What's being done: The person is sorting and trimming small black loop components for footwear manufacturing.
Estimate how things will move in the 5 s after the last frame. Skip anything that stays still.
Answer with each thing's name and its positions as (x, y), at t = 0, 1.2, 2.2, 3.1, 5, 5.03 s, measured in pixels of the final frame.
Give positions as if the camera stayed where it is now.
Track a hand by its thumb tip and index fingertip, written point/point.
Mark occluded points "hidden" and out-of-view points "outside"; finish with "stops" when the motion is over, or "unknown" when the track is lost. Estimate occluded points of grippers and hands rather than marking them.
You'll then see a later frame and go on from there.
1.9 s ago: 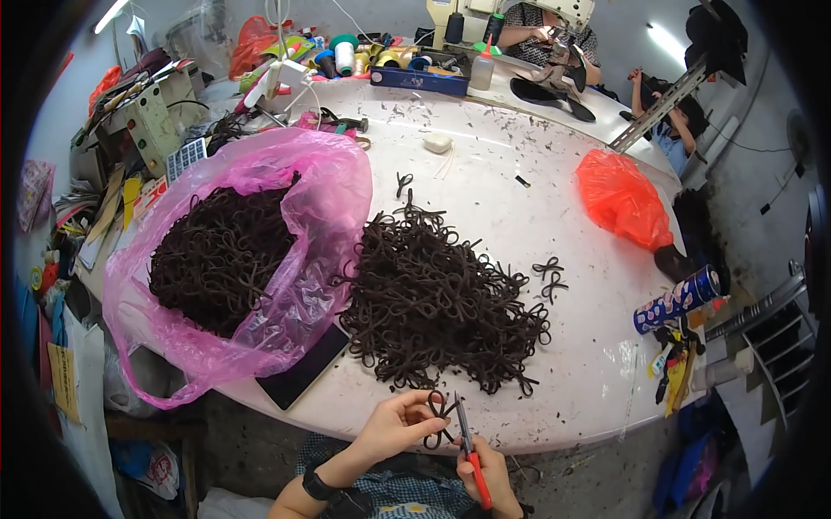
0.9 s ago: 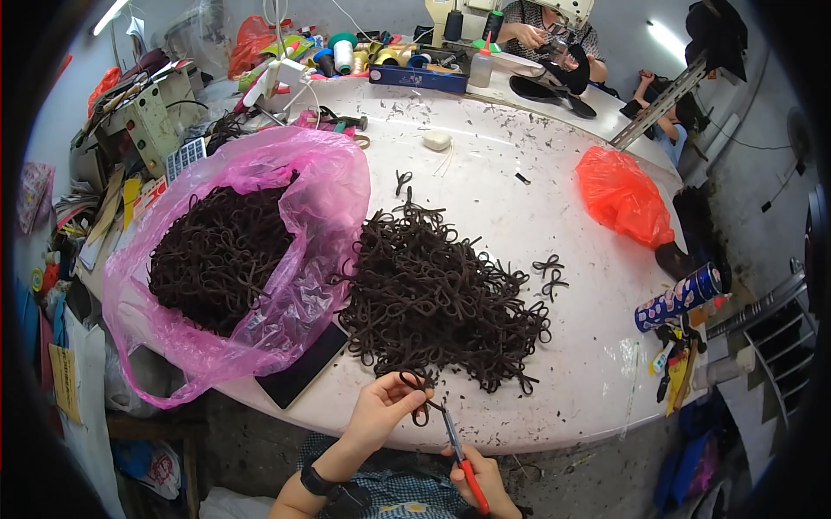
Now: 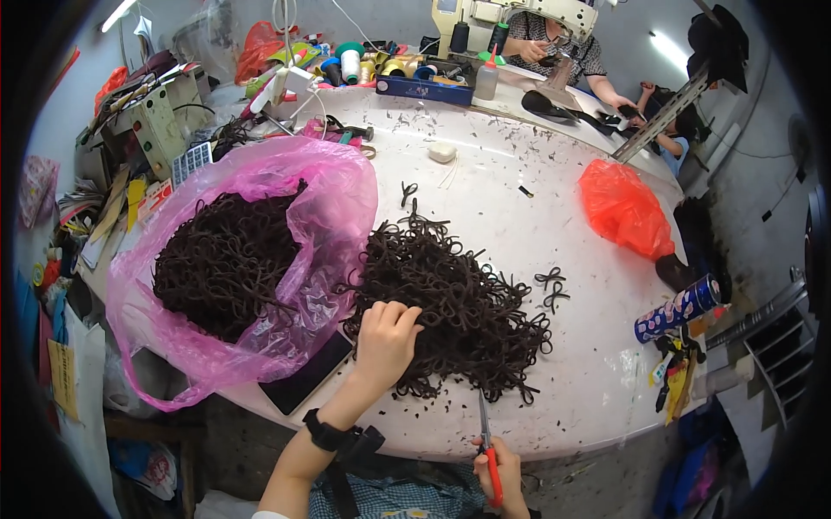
red-handled scissors: (490, 448) (465, 469) (470, 461) (490, 445) (472, 457) (471, 457)
left hand: (417, 327)/(418, 315) (421, 412)/(433, 403) (434, 440)/(447, 434) (318, 332)/(325, 314) (422, 409)/(432, 406) (425, 412)/(434, 409)
right hand: (477, 449)/(478, 442) (457, 467)/(457, 468) (457, 468)/(459, 450) (481, 448)/(475, 441) (461, 459)/(460, 448) (458, 459)/(458, 448)

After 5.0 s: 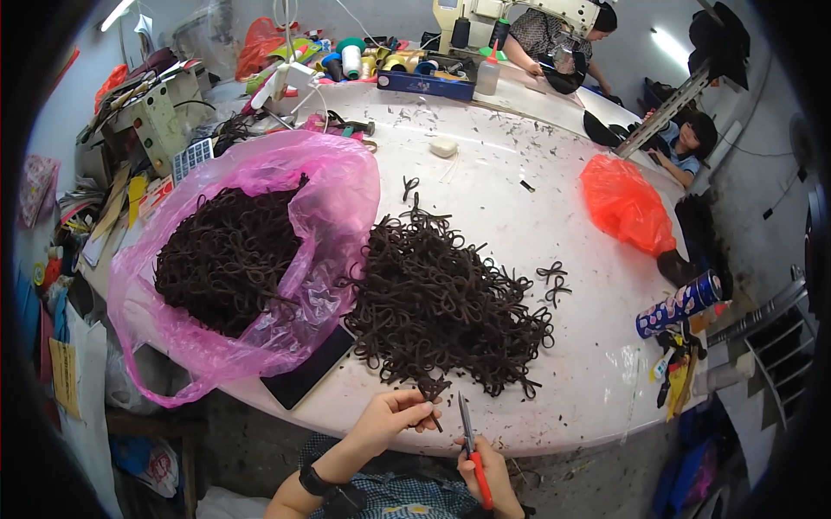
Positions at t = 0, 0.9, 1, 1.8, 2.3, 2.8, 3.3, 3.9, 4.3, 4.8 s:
small black cord bow: (427, 405) (435, 404) (433, 403) (414, 384) hidden hidden hidden hidden hidden hidden
small black cord bow: hidden hidden hidden hidden hidden (435, 386) (432, 408) (443, 419) (448, 421) (422, 399)
left hand: (427, 407)/(436, 403) (435, 409)/(443, 404) (433, 406)/(440, 401) (408, 388)/(409, 376) (387, 379)/(394, 366) (425, 390)/(432, 380) (427, 402)/(437, 402) (445, 416)/(447, 421) (450, 422)/(452, 424) (423, 394)/(427, 393)
right hand: (460, 454)/(460, 443) (467, 455)/(465, 445) (467, 455)/(464, 447) (461, 456)/(465, 445) (475, 446)/(472, 440) (472, 447)/(472, 440) (463, 455)/(465, 445) (458, 457)/(465, 441) (463, 457)/(465, 443) (463, 465)/(456, 459)

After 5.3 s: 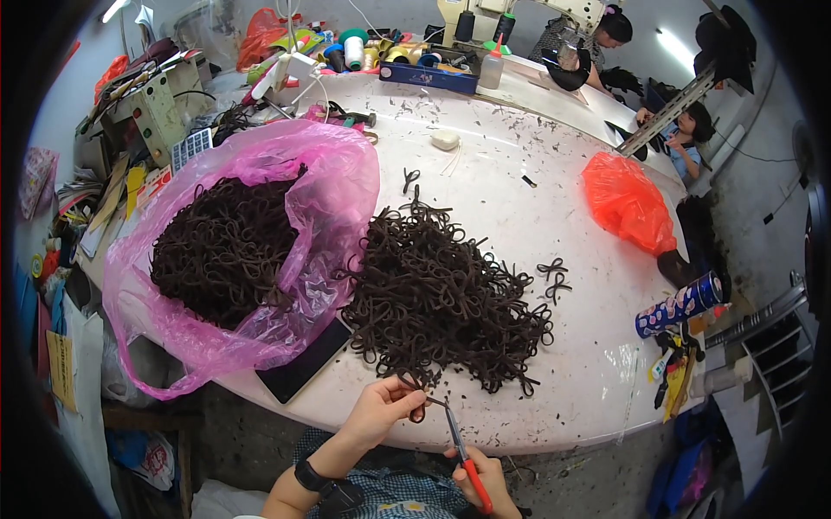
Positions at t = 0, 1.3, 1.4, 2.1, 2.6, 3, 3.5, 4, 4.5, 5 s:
red-handled scissors: (465, 457) (493, 440) (490, 441) (475, 449) (466, 453) (470, 452) (473, 451) (460, 462) (488, 447) (491, 440)
small black cord bow: hidden hidden hidden (411, 406) (428, 416) (435, 423) (426, 412) (413, 397) (364, 365) hidden
left hand: (420, 393)/(424, 391) (423, 363)/(407, 355) (420, 362)/(404, 353) (418, 401)/(427, 395) (439, 413)/(441, 412) (445, 420)/(449, 419) (432, 409)/(434, 404) (422, 394)/(421, 386) (367, 368)/(365, 350) (390, 361)/(389, 355)
right hand: (454, 464)/(451, 454) (487, 446)/(477, 435) unknown

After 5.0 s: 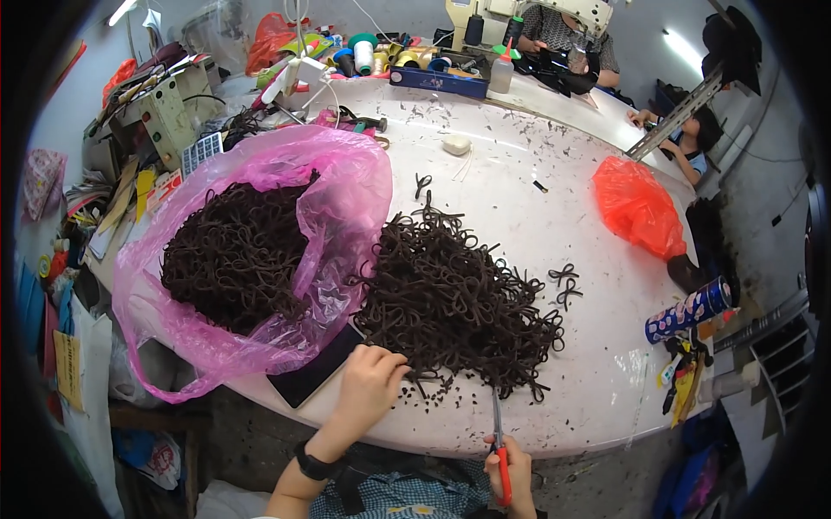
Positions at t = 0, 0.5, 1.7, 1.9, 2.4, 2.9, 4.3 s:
red-handled scissors: (500, 445) (501, 445) (480, 458) (479, 458) (478, 461) (489, 455) (471, 463)
small black cord bow: hidden hidden (450, 428) (450, 426) (448, 426) (447, 424) (431, 405)
left hand: (401, 367)/(399, 360) (412, 359)/(402, 352) (447, 425)/(454, 431) (448, 423)/(455, 431) (448, 423)/(454, 431) (445, 421)/(452, 426) (437, 404)/(432, 398)
right hand: (488, 449)/(489, 441) (486, 451)/(489, 441) (471, 463)/(465, 452) (469, 463)/(466, 452) (466, 465)/(465, 456) (479, 461)/(471, 452) (461, 467)/(457, 457)

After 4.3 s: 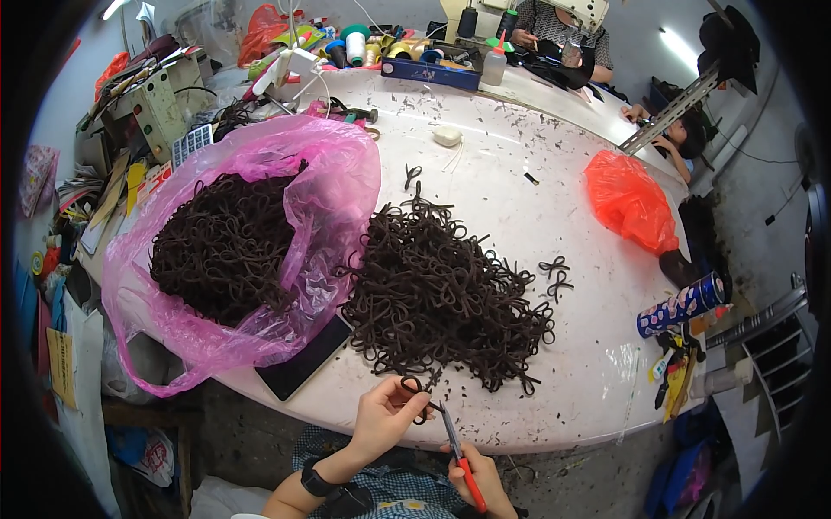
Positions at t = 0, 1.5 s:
right hand: (450, 461)/(447, 451) (463, 453)/(462, 445)

